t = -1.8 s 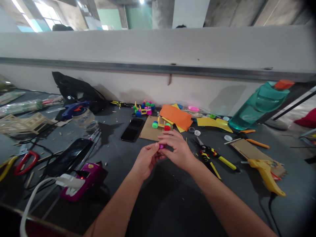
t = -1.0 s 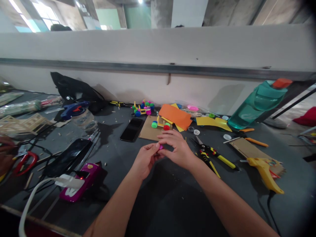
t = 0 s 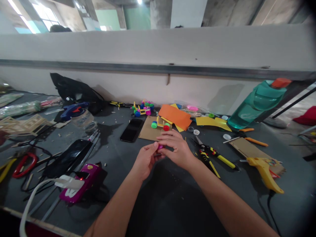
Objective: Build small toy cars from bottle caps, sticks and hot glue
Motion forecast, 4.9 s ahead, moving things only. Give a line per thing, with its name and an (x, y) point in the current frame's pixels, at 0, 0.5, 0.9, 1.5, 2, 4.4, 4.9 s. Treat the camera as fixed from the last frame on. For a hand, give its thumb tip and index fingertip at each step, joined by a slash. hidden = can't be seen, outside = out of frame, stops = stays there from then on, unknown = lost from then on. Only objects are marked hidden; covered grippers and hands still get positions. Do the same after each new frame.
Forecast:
right hand: (159, 149)/(156, 145) (159, 150)/(156, 145) (159, 151)/(156, 144) (160, 149)/(158, 146) (159, 151)/(157, 145) (138, 177)/(143, 144) (136, 180)/(138, 147)

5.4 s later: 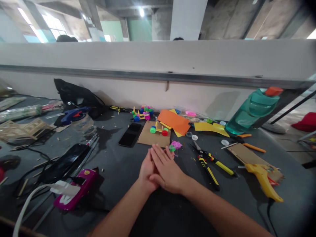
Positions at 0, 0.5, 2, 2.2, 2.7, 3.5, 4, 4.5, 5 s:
right hand: (147, 185)/(148, 154) (160, 159)/(158, 157) (164, 158)/(162, 154) stops

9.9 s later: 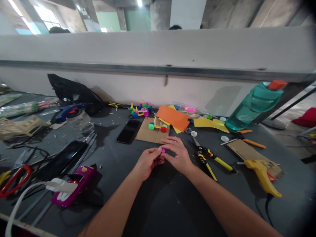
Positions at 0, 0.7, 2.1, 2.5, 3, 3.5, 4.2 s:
small pink clay ball: (163, 151) (164, 150) (164, 148) (164, 149) (164, 149) (164, 148) (167, 145)
left hand: (162, 148)/(164, 152) (163, 148)/(164, 152) (164, 149)/(165, 150) (164, 149)/(165, 151) (164, 148)/(165, 150) (163, 148)/(165, 149) (157, 144)/(162, 144)
right hand: (162, 153)/(161, 148) (162, 153)/(162, 148) (164, 151)/(162, 147) (163, 151)/(160, 147) (163, 150)/(161, 147) (163, 149)/(162, 147) (166, 147)/(165, 143)

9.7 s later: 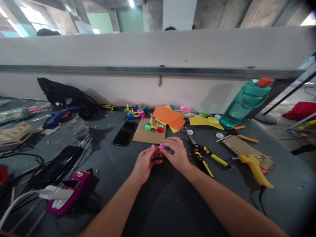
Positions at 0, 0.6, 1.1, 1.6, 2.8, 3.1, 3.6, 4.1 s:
left hand: (156, 145)/(161, 148) (157, 146)/(162, 149) (159, 147)/(161, 150) (159, 148)/(161, 151) (159, 148)/(161, 150) (160, 149)/(161, 150) stops

